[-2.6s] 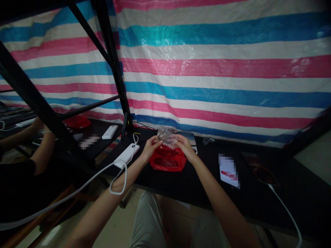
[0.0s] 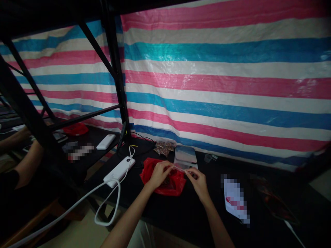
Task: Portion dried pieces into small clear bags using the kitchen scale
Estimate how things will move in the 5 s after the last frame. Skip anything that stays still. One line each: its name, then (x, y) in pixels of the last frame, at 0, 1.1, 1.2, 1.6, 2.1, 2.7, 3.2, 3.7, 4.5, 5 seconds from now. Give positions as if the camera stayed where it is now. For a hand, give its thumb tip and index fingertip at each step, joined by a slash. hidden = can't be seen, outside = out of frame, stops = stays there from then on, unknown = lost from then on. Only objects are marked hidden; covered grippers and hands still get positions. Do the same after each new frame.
small clear zip bag: (179, 167) (177, 180) (176, 183) (177, 183) (176, 187) (178, 189) (175, 190) (184, 180) (191, 160) (207, 163)
left hand: (174, 166)/(175, 169) (171, 170)/(173, 171) (171, 170)/(173, 171) (175, 172)/(177, 173) (174, 176)/(176, 176) (176, 179)/(178, 179) (175, 179)/(177, 179) (180, 169)/(175, 177) (191, 163)/(185, 172) (188, 154)/(185, 158)
right hand: (186, 171)/(185, 173) (183, 174)/(181, 176) (182, 174)/(181, 177) (184, 175)/(182, 175) (182, 177)/(181, 180) (181, 180)/(181, 182) (180, 181)/(179, 183) unknown

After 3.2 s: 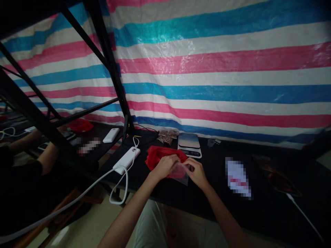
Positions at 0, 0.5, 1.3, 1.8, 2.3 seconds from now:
small clear zip bag: (179, 173) (187, 163) (194, 145) (209, 147) (210, 152)
left hand: (178, 164)/(180, 163) (183, 154)/(178, 162) (193, 148)/(188, 157) (190, 140)/(188, 144) (166, 136)/(166, 133)

